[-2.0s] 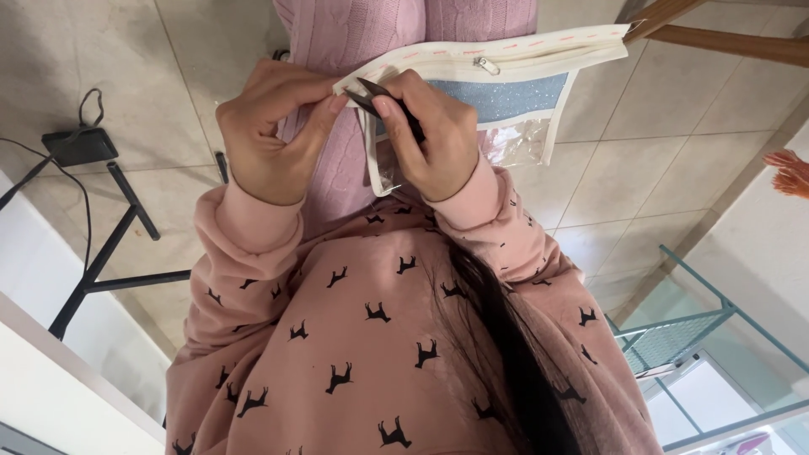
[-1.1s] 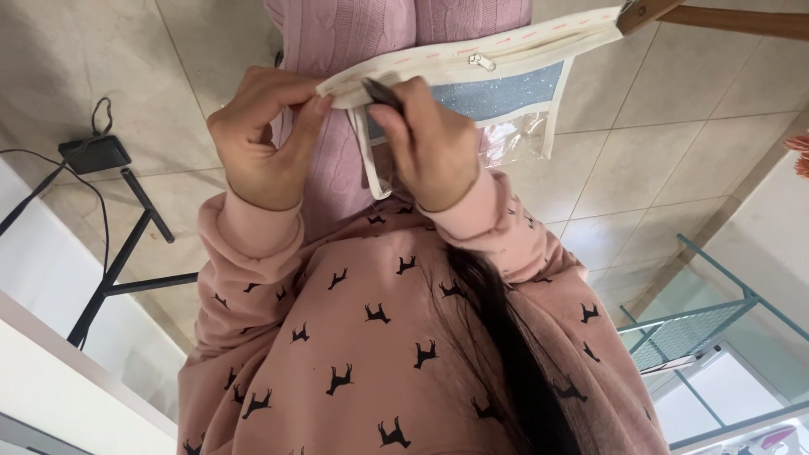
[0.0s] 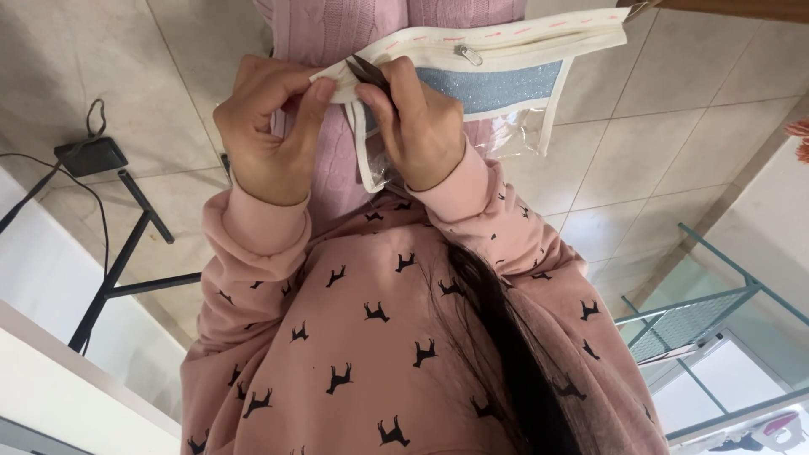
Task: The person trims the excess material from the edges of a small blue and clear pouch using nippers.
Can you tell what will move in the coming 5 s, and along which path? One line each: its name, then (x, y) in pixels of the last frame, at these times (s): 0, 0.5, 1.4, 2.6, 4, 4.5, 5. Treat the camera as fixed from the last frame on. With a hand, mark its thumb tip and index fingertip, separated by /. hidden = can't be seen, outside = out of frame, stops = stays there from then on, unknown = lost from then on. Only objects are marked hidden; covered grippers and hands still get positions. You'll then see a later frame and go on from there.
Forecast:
thread nippers with dark handle: (379, 83) (386, 90) (397, 83) (395, 78) (404, 87) (404, 97) (408, 85)
left hand: (330, 82)/(323, 82) (329, 79)/(325, 75) (338, 75)/(334, 67) (344, 70)/(344, 63) (357, 53)/(353, 61) (357, 60)/(352, 77) (362, 62)/(355, 78)
right hand: (362, 84)/(381, 74) (365, 94)/(381, 81) (385, 85)/(398, 83) (382, 82)/(400, 80) (387, 87)/(400, 77) (386, 93)/(400, 88) (387, 84)/(410, 72)

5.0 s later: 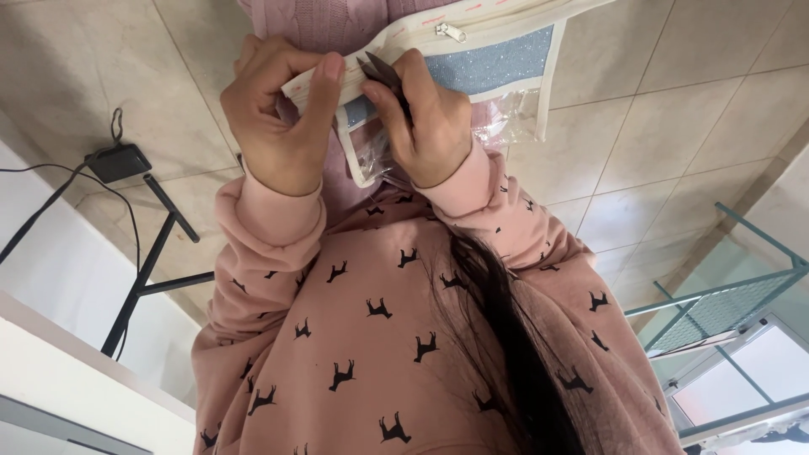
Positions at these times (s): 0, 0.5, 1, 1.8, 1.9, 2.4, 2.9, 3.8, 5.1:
blue and clear zipper pouch: (463, 72) (493, 61) (479, 66) (473, 72) (473, 71) (397, 97) (388, 108) (422, 110) (400, 119)
thread nippers with dark handle: (391, 82) (434, 72) (420, 79) (406, 70) (404, 67) (437, 59) (425, 87) (501, 68) (470, 72)
left hand: (339, 63)/(334, 81) (351, 61)/(340, 57) (353, 60)/(353, 57) (358, 60)/(356, 62) (358, 61)/(355, 62) (343, 82)/(337, 73) (361, 64)/(368, 56) (361, 93)/(383, 65) (330, 101)/(368, 72)
right hand: (369, 82)/(391, 68) (407, 78)/(426, 77) (390, 80)/(416, 69) (389, 71)/(407, 65) (389, 70)/(407, 65) (413, 73)/(436, 74) (397, 83)/(423, 90) (466, 68)/(465, 73) (449, 68)/(457, 78)

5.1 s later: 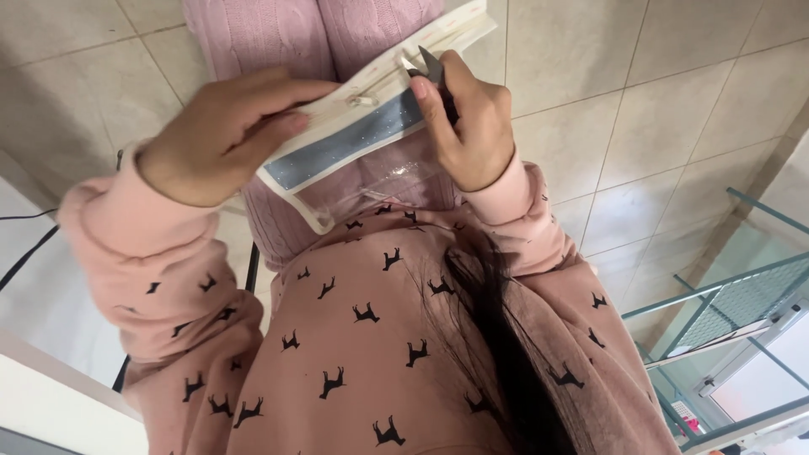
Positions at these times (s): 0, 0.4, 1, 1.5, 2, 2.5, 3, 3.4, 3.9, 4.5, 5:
blue and clear zipper pouch: (373, 130) (372, 127) (375, 129) (375, 133) (372, 133) (383, 126) (382, 127) (388, 127) stops
thread nippers with dark handle: (437, 82) (408, 92) (414, 94) (410, 94) (397, 91) (425, 82) (426, 85) (428, 71) (435, 72) stops
left hand: (305, 120)/(338, 90) (357, 109)/(343, 75) (364, 102)/(361, 85) (366, 106)/(366, 87) (367, 108)/(365, 89) (370, 105)/(380, 68) (367, 103)/(377, 64) (377, 104)/(387, 65) (380, 96)/(377, 72) (386, 68)/(394, 56) (388, 70)/(398, 55)
right hand: (416, 80)/(427, 89) (389, 95)/(403, 97) (392, 94)/(413, 109) (387, 97)/(406, 101) (376, 95)/(399, 92) (399, 87)/(428, 91) (397, 86)/(424, 91) (403, 74)/(425, 80) (410, 78)/(434, 84) (413, 78)/(431, 81) (414, 78)/(428, 79)

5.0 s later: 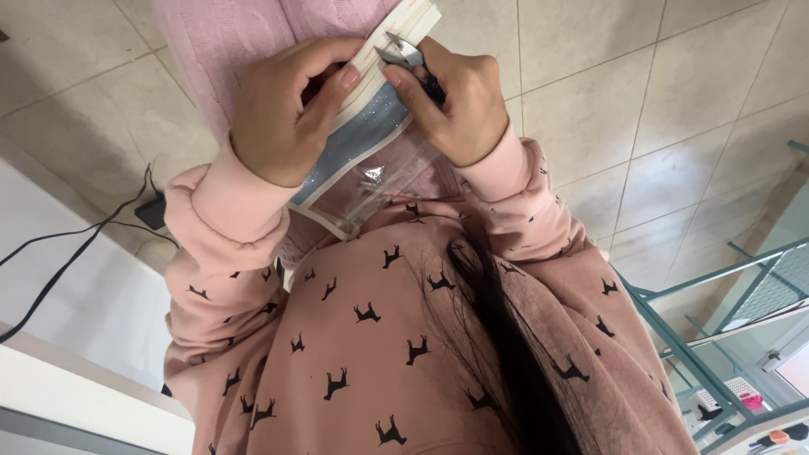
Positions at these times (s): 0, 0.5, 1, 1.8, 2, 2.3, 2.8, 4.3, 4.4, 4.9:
blue and clear zipper pouch: (367, 126) (367, 127) (365, 131) (366, 130) (367, 130) (370, 127) (372, 124) (377, 105) stops
thread nippers with dark handle: (415, 63) (406, 55) (419, 54) (420, 53) (421, 53) (424, 49) (439, 35) (434, 22) stops
left hand: (355, 66)/(366, 48) (360, 64)/(369, 45) (346, 75)/(366, 30) (345, 72)/(371, 27) (347, 71)/(372, 26) (347, 69)/(371, 32) (344, 75)/(372, 28) outside/(364, 24) outside/(360, 30) outside/(370, 22)
right hand: (389, 70)/(407, 68) (386, 60)/(406, 56) (398, 57)/(409, 66) (399, 53)/(404, 62) (396, 56)/(402, 59) (399, 53)/(405, 62) (419, 38)/(420, 65) (413, 26)/(403, 14) (412, 23)/(405, 17) (413, 26)/(404, 29)

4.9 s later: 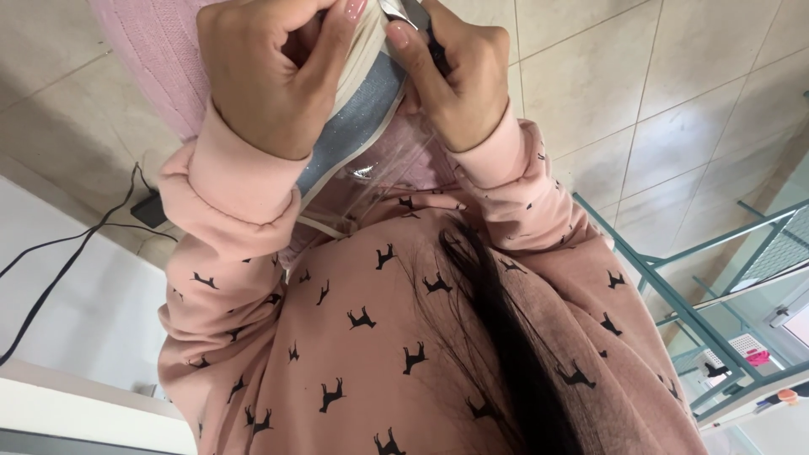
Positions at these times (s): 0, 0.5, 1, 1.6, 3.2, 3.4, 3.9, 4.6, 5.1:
blue and clear zipper pouch: (360, 119) (361, 118) (361, 119) (360, 121) (363, 124) (366, 126) (374, 127) (328, 141) (362, 205)
thread nippers with dark handle: (418, 19) (417, 18) (416, 14) (411, 19) (402, 9) (412, 17) (444, 44) (494, 84) (455, 139)
left hand: outside/(347, 27) outside/(347, 26) outside/(345, 28) (351, 1)/(351, 18) (357, 6)/(356, 25) (366, 7)/(364, 12) (365, 15)/(375, 14) (300, 171)/(270, 126) (253, 296)/(176, 350)
right hand: (396, 27)/(387, 27) (395, 25)/(387, 25) (392, 24)/(387, 29) (398, 22)/(397, 45) (408, 22)/(397, 57) (424, 17)/(404, 55) unknown

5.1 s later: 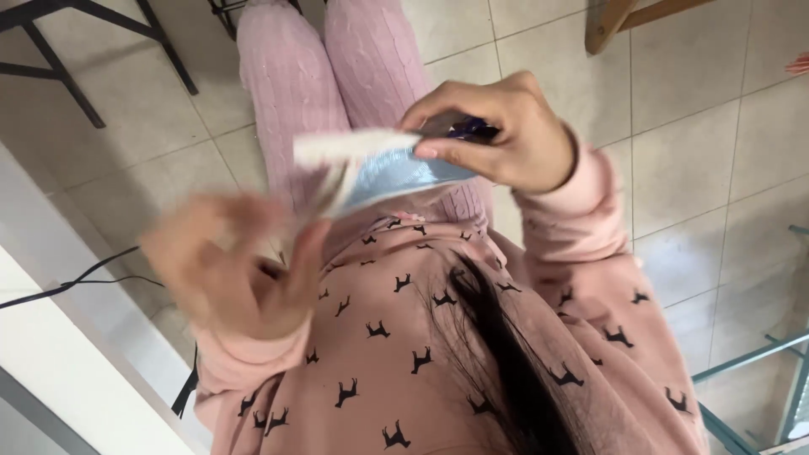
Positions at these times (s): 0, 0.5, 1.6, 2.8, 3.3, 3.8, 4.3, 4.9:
blue and clear zipper pouch: (394, 176) (379, 140) (428, 99) (434, 92) (412, 114) (404, 108) stops
thread nippers with dark handle: (463, 129) (384, 93) (365, 107) (380, 115) (358, 135) (357, 138) (362, 138) (356, 132)
left hand: (313, 217)/(276, 199) (324, 142)/(311, 123) (318, 140)/(317, 129) (296, 137)/(295, 127) (300, 132)/(306, 124) (298, 136)/(309, 133) (300, 134)/(314, 135) (301, 133)/(317, 134)
right hand: (421, 145)/(411, 129) (352, 100)/(360, 74) (360, 108)/(367, 125) (360, 123)/(370, 112) (339, 151)/(364, 140) (343, 149)/(364, 134) (347, 149)/(367, 129) (345, 143)/(364, 126)

